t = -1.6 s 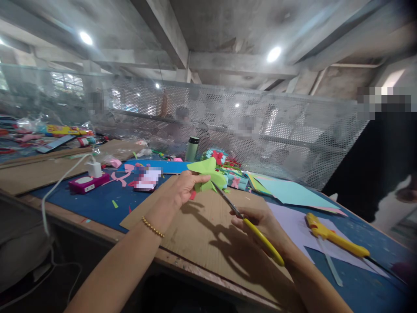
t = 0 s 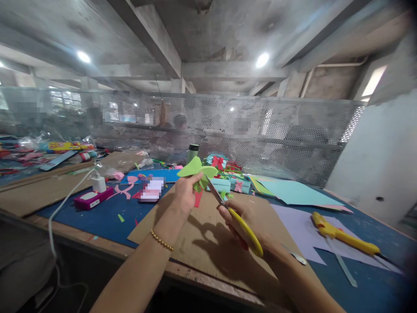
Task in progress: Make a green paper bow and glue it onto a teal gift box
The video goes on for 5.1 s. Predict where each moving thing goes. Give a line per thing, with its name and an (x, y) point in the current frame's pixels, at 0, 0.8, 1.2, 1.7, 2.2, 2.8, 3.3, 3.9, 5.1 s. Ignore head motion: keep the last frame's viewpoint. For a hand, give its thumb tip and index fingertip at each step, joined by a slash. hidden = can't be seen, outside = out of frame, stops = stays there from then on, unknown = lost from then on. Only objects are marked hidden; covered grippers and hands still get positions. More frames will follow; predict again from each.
green paper cutout: (198, 171) (198, 171) (198, 171) (198, 172) (199, 173) (200, 174) (192, 169) (203, 176) (204, 182)
scissors with yellow and red handles: (233, 215) (233, 215) (233, 215) (234, 216) (234, 216) (234, 217) (243, 221) (245, 223) (243, 224)
left hand: (205, 173)/(199, 164) (205, 173)/(199, 164) (205, 173)/(199, 165) (204, 173)/(199, 167) (204, 174)/(200, 167) (205, 174)/(202, 169) (201, 170)/(196, 165) (210, 180)/(206, 173) (211, 184)/(209, 178)
right hand: (217, 206)/(224, 217) (218, 206)/(226, 218) (218, 206)/(230, 221) (219, 208)/(229, 219) (219, 210)/(225, 219) (218, 212)/(221, 217) (226, 214)/(236, 227) (228, 220)/(237, 229) (229, 221)/(236, 228)

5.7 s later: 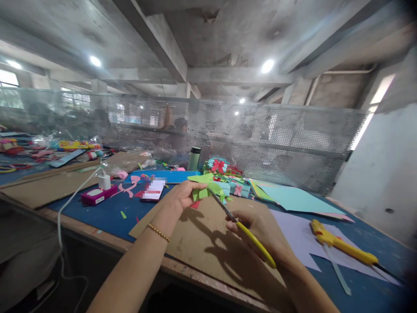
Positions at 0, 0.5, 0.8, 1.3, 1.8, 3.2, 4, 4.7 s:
green paper cutout: (205, 185) (205, 184) (204, 181) (204, 182) (204, 179) (202, 177) (205, 178) (206, 178)

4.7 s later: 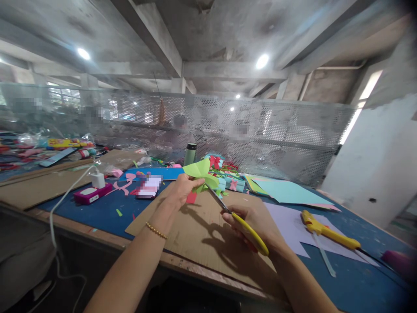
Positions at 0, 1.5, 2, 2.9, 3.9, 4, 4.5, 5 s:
green paper cutout: (201, 174) (202, 178) (225, 191) (235, 198) (236, 201) (237, 204) (240, 206) (263, 187)
scissors with yellow and red handles: (235, 217) (264, 221) (275, 231) (318, 248) stops
left hand: (209, 181)/(205, 176) (209, 185)/(205, 178) (230, 201)/(227, 191) (242, 208)/(239, 204) (240, 204)/(233, 208) (240, 207)/(232, 210) (234, 198)/(233, 190) (277, 208)/(270, 219)
right hand: (219, 215)/(227, 223) (258, 213)/(257, 213) (256, 203)/(251, 200) (242, 210)/(254, 218) (242, 203)/(245, 213) (251, 196)/(246, 201) (249, 202)/(254, 211) (279, 191)/(274, 195)

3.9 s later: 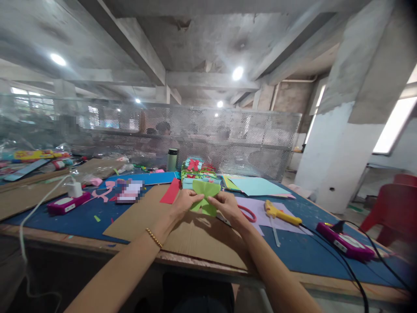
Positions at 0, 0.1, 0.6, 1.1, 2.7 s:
green paper cutout: (205, 195) (206, 197) (208, 198) (226, 181) (188, 179)
scissors with yellow and red handles: (244, 214) (244, 214) (244, 214) (244, 214) (229, 209)
left hand: (208, 196)/(204, 201) (208, 199)/(203, 203) (203, 192)/(203, 186) (233, 195)/(232, 206) (190, 186)/(185, 191)
right hand: (209, 195)/(213, 204) (216, 189)/(214, 194) (214, 194)/(219, 201) (236, 182)/(235, 187) (235, 210)/(232, 207)

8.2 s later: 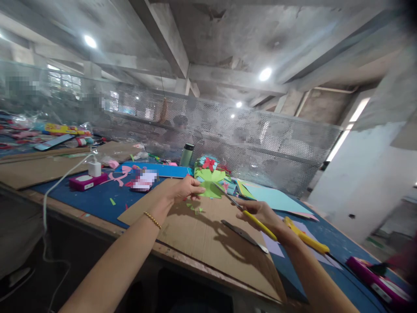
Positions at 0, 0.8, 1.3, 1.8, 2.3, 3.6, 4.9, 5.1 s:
green paper cutout: (210, 183) (211, 183) (211, 183) (211, 183) (211, 183) (211, 184) (209, 180) (202, 167)
left hand: (208, 192)/(197, 194) (207, 192)/(197, 195) (210, 192)/(198, 194) (209, 192)/(198, 195) (209, 192)/(197, 195) (209, 193)/(198, 195) (208, 188)/(199, 192) (204, 176)/(196, 183)

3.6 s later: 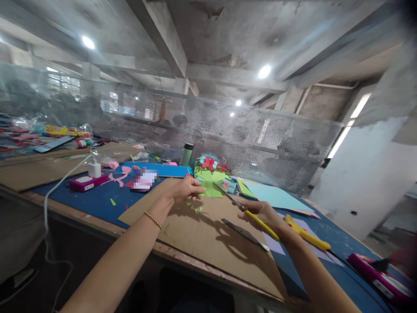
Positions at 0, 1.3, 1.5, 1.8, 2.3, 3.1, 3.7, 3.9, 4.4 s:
green paper cutout: (210, 183) (208, 179) (201, 166) (200, 165) (202, 167) (203, 168) (203, 169) stops
scissors with yellow and red handles: (248, 212) (251, 214) (246, 209) (228, 204) stops
left hand: (209, 192)/(198, 194) (207, 187)/(199, 191) (203, 175)/(196, 182) (202, 173)/(196, 180) (204, 176)/(198, 183) (205, 177)/(199, 183) stops
right hand: (235, 214)/(230, 206) (239, 215)/(234, 213) (235, 207)/(230, 207) (215, 199)/(220, 208) (213, 198)/(216, 204) stops

